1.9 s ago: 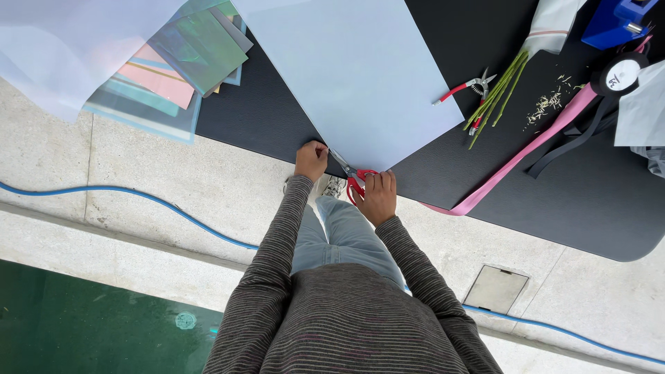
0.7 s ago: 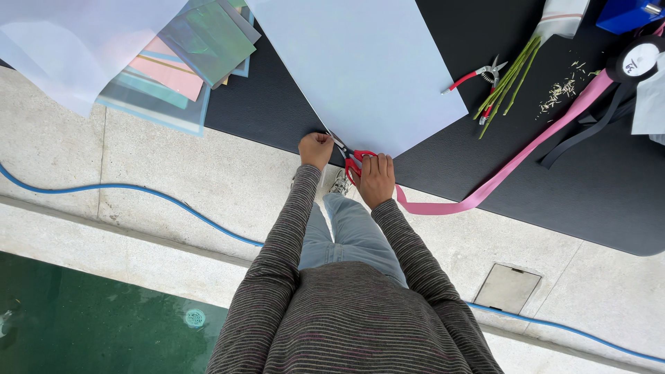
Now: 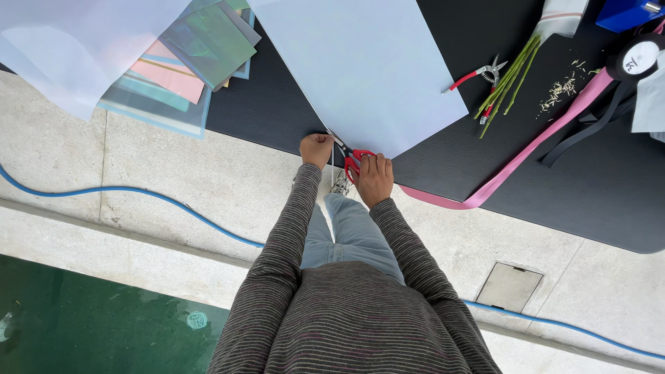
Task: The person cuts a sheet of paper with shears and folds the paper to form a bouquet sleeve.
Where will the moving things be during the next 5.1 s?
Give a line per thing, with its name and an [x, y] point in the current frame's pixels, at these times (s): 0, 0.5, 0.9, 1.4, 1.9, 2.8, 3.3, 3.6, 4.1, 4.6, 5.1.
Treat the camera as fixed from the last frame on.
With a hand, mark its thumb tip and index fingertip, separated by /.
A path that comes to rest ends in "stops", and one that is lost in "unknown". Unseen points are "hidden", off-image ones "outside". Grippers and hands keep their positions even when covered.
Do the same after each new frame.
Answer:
red-handled scissors: [348, 154] [348, 155] [346, 153] [344, 148] [367, 144] [467, 145] [473, 145] stops
pale iridescent wrapping sheet: [347, 47] [348, 48] [347, 49] [347, 48] [342, 27] [342, 27] [350, 27] [353, 26] [356, 23] [336, 38] [325, 40]
thin paper strip: [332, 164] [332, 165] [333, 164] [335, 163] [314, 148] [471, 75] [482, 73] stops
wrapped flower bouquet: [563, 9] [563, 9] [563, 9] [563, 9] [563, 9] [563, 9] outside outside outside outside outside
left hand: [332, 139]/[331, 140] [332, 139]/[331, 140] [329, 139]/[329, 140] [329, 139]/[329, 140] [308, 136]/[309, 136] [462, 66]/[472, 59] [396, 80]/[420, 52] [421, 61]/[432, 22] [396, 67]/[400, 28] [350, 91]/[343, 57] [344, 98]/[338, 61]
right hand: [352, 166]/[365, 156] [351, 165]/[364, 157] [348, 166]/[363, 156] [347, 162]/[362, 153] [365, 157]/[382, 148] [458, 159]/[479, 156] [533, 41]/[560, 47] [540, 45]/[553, 48] [527, 28]/[532, 28] [487, 52]/[509, 40] [428, 98]/[446, 101]

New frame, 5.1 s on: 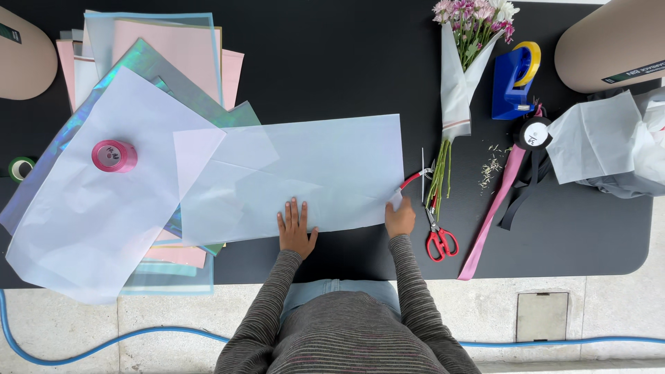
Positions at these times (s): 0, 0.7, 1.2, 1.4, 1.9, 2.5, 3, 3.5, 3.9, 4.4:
pale iridescent wrapping sheet: [291, 179] [272, 195] [286, 182] [289, 182] [285, 184] [286, 184] [284, 186] [285, 188] [285, 186] [306, 173]
left hand: [319, 227]/[305, 202] [308, 241]/[289, 216] [326, 216]/[326, 197] [326, 215]/[324, 194] [324, 220]/[330, 199] [325, 218]/[329, 200] [327, 221]/[331, 202] [328, 224]/[333, 205] [324, 226]/[325, 205] [246, 218]/[215, 218]
right hand: [387, 204]/[403, 201] [370, 224]/[373, 215] [344, 202]/[344, 199] [351, 199]/[351, 198] [337, 209]/[338, 209] [336, 217]/[341, 220] [335, 205]/[339, 184] [332, 208]/[325, 187] [327, 211]/[321, 188] [343, 208]/[339, 182]

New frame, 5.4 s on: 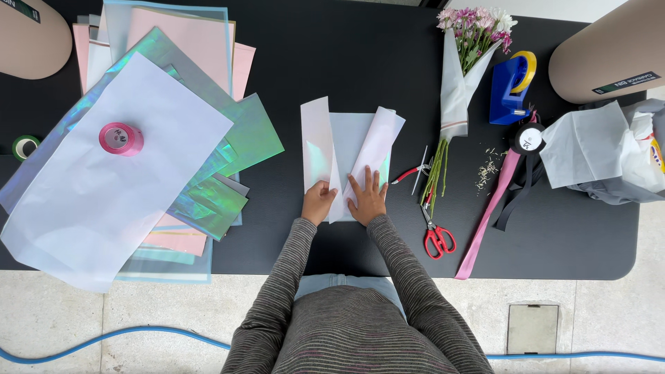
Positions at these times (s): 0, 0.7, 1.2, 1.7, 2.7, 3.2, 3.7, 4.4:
left hand: [333, 189]/[332, 187] [315, 195]/[303, 186] [321, 184]/[324, 186] [329, 195]/[327, 197] [345, 211]/[345, 187] [353, 223]/[351, 196] [359, 223]/[361, 199] unknown

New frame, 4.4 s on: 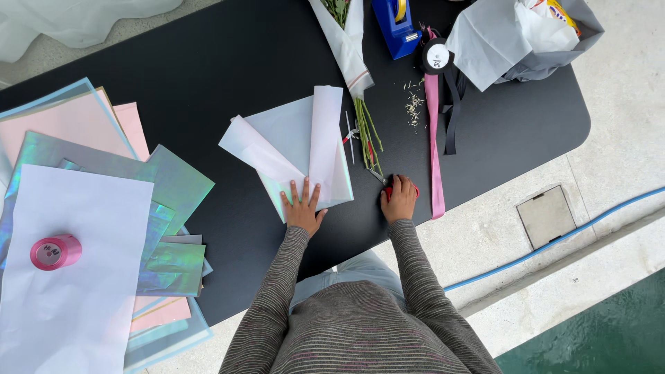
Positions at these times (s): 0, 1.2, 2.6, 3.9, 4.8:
red-handled scissors: [388, 187] [312, 191] [318, 187] [317, 231] [316, 235]
right hand: [384, 191]/[394, 176] [307, 195]/[307, 187] [364, 119]/[377, 111] [319, 168]/[335, 162] [318, 167]/[318, 169]

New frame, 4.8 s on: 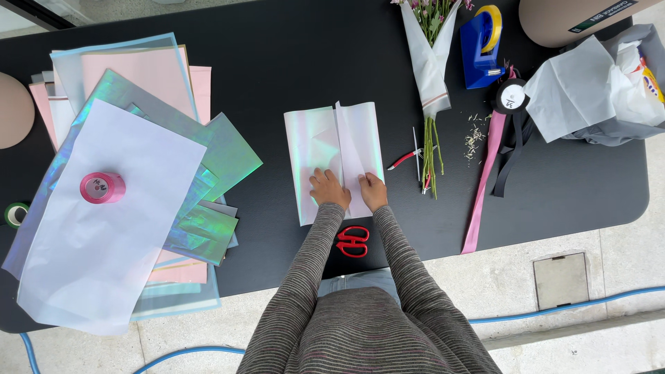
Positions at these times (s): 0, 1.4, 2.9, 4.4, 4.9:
left hand: [348, 188]/[329, 175] [313, 187]/[309, 186] [311, 187]/[303, 179] [335, 197]/[333, 178] [336, 198]/[333, 180]
right hand: [361, 176]/[359, 178] [344, 178]/[350, 168] [345, 185]/[348, 165] [349, 188]/[350, 172] [349, 191]/[349, 175]

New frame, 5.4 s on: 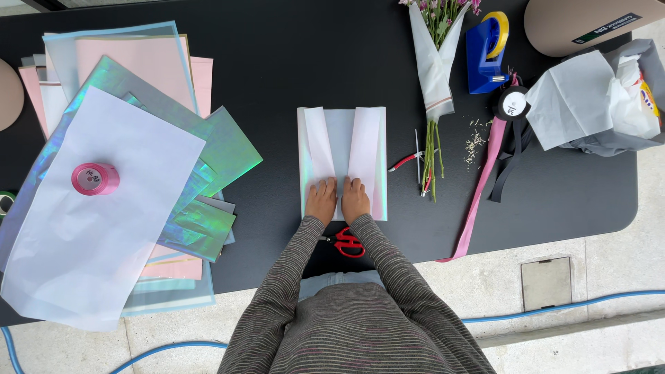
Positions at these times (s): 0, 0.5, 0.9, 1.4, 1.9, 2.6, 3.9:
wrapped flower bouquet: [435, 80] [435, 80] [435, 80] [435, 80] [439, 69] [348, 157] [345, 188]
left hand: [335, 198]/[334, 181] [342, 206]/[344, 184] [342, 207]/[346, 184] [342, 203]/[347, 181] [342, 205]/[348, 183] [343, 205]/[343, 190] [337, 202]/[336, 182]
right hand: [349, 195]/[349, 176] [352, 190]/[351, 175] [352, 193]/[349, 177] [425, 130]/[451, 116] [432, 129]/[443, 122] [352, 215]/[361, 201] [350, 247]/[356, 233]

